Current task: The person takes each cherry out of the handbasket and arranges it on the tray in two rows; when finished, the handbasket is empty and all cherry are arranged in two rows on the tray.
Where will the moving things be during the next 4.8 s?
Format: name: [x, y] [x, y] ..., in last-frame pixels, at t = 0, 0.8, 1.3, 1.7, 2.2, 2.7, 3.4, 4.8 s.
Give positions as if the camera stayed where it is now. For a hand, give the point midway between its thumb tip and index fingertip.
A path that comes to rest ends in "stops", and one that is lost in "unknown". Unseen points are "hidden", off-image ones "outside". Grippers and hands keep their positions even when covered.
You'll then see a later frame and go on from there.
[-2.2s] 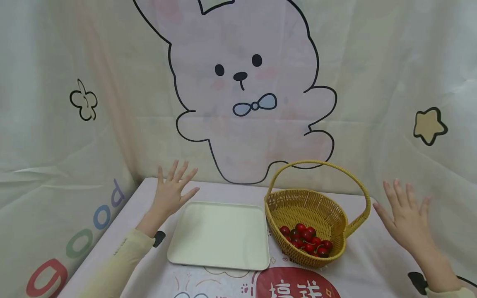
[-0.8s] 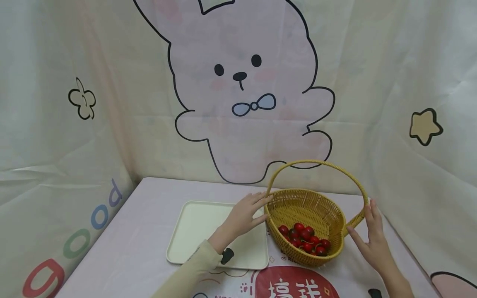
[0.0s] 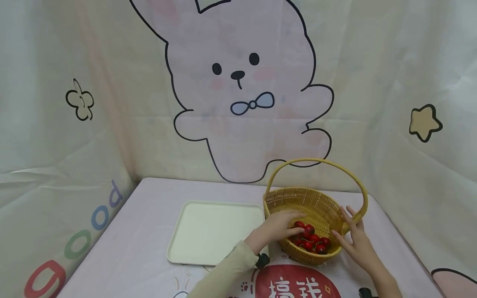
red cherry: [326, 243] [326, 243] [326, 242] [326, 241] [326, 235] [325, 231] [314, 224] [257, 207]
left hand: [310, 225] [331, 237] [333, 241] [334, 241] [334, 237] [331, 231] [320, 225] [262, 209]

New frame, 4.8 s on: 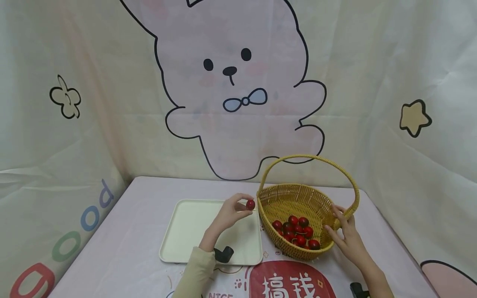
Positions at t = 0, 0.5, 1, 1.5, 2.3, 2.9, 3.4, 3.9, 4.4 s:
red cherry: [250, 204] [245, 212] [244, 215] [245, 218] hidden hidden hidden hidden hidden
left hand: [256, 207] [252, 212] [250, 217] [251, 220] [260, 213] [277, 217] [285, 215] [285, 222] [284, 226]

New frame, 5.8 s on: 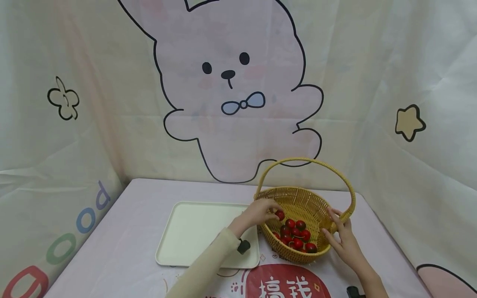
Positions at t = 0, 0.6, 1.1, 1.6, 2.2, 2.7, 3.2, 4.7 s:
red cherry: [279, 215] [274, 210] [265, 209] [250, 209] [235, 213] [233, 216] stops
left hand: [285, 216] [279, 211] [270, 212] [256, 210] [241, 215] [238, 218] [239, 220] [284, 223]

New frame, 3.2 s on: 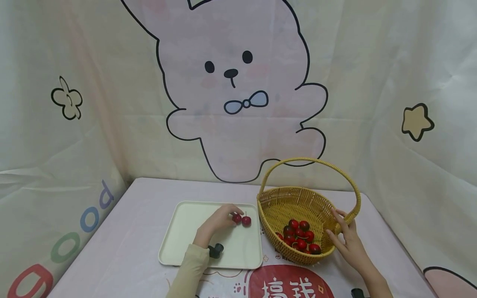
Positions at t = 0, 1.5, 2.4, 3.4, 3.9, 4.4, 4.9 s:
dark red cherry: [304, 226] [304, 226] [304, 226] [305, 222] [309, 214] [304, 212] [287, 216]
left hand: [242, 220] [287, 224] [310, 224] [313, 226] [317, 215] [311, 214] [296, 220]

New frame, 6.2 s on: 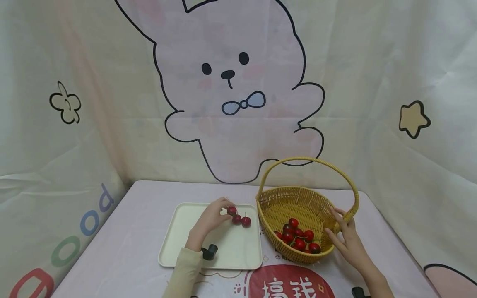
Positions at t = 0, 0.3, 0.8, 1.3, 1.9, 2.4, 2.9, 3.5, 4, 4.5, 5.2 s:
red cherry: [315, 248] [315, 248] [315, 248] [315, 248] [315, 248] [315, 248] [315, 248] [315, 248] [316, 247] [316, 246] [317, 232]
left hand: [236, 214] [230, 216] [231, 220] [231, 216] [257, 215] [287, 231] [308, 239] [321, 244] [324, 249] [323, 249] [325, 235]

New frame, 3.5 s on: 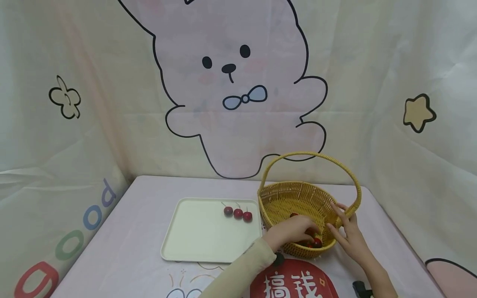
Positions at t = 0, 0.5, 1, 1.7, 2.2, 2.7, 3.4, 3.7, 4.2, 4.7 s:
red cherry: [317, 243] [318, 242] [318, 241] [319, 228] [314, 224] [295, 218] [259, 210] [247, 206] [229, 204] [221, 207]
left hand: [323, 239] [325, 245] [325, 244] [327, 230] [321, 226] [303, 221] [265, 213] [253, 208] [234, 206] [226, 208]

